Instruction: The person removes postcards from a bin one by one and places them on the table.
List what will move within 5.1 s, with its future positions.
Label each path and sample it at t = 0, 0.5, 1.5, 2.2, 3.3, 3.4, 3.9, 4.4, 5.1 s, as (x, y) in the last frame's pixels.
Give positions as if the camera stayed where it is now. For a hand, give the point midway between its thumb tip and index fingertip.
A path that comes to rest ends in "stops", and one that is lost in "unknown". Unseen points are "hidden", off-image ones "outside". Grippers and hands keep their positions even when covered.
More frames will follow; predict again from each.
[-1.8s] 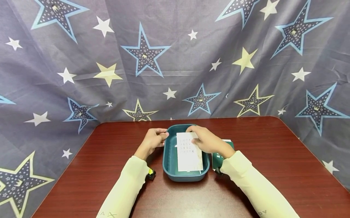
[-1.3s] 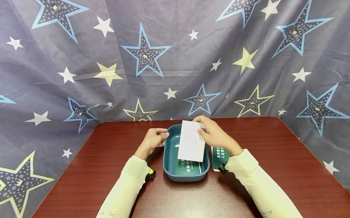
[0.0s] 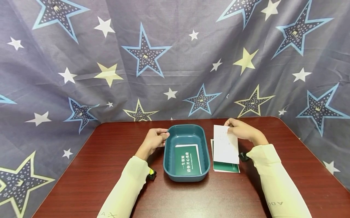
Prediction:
white postcard with dark handwriting: (226, 144) (226, 152) (225, 155) (228, 149) stops
right hand: (221, 129) (220, 138) (221, 144) (203, 127) (182, 147) (181, 149) (182, 154) (183, 153) (182, 150)

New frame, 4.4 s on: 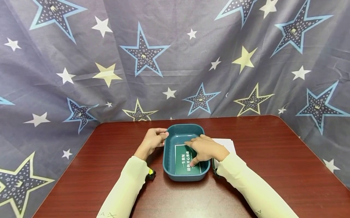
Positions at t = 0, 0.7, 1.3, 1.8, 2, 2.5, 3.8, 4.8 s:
green postcard with white lettering: (187, 160) (187, 158) (186, 155) (185, 149) (187, 144) (194, 136) (225, 144) (225, 155)
right hand: (182, 153) (181, 150) (182, 142) (183, 134) (186, 130) (196, 120) (222, 128) (219, 143)

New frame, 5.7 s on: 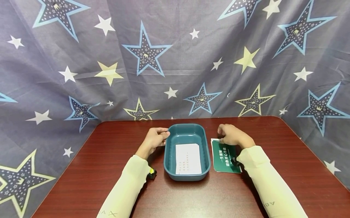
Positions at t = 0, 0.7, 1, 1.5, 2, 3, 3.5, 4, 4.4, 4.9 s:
white postcard with columns of small writing: (188, 159) (188, 159) (188, 159) (188, 159) (188, 159) (190, 157) (192, 156) (191, 152) (194, 141) (209, 131)
right hand: (215, 137) (194, 128) (188, 134) (182, 143) (181, 153) (182, 148) (184, 140) (185, 135) (193, 126) (209, 116)

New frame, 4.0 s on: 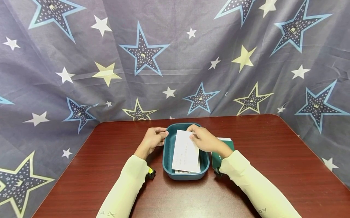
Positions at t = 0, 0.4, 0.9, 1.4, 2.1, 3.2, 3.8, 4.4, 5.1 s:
white postcard with columns of small writing: (186, 151) (189, 140) (205, 130) (220, 132) (226, 148) (224, 154) (224, 154) (223, 155) (222, 150)
right hand: (183, 134) (191, 125) (207, 115) (220, 118) (219, 131) (218, 140) (217, 140) (217, 139) (197, 127)

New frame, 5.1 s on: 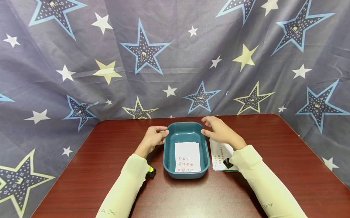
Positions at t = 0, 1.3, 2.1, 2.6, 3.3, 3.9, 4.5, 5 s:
white postcard with large red writing: (188, 157) (188, 157) (187, 156) (187, 153) (189, 148) (194, 135) (207, 125) (218, 126)
right hand: (197, 126) (180, 151) (182, 150) (182, 142) (185, 133) (194, 122) (210, 111) (219, 112)

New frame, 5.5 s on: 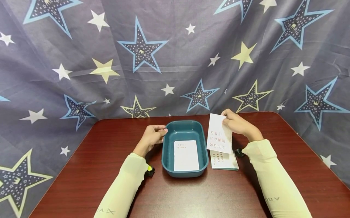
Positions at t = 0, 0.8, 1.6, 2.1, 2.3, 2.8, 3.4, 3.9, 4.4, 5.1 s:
white postcard with large red writing: (220, 133) (222, 149) (222, 152) (221, 152) (221, 152) (218, 148) stops
right hand: (218, 119) (216, 133) (217, 139) (216, 139) (215, 138) (202, 124) (186, 128) (180, 136) (180, 147) (181, 150)

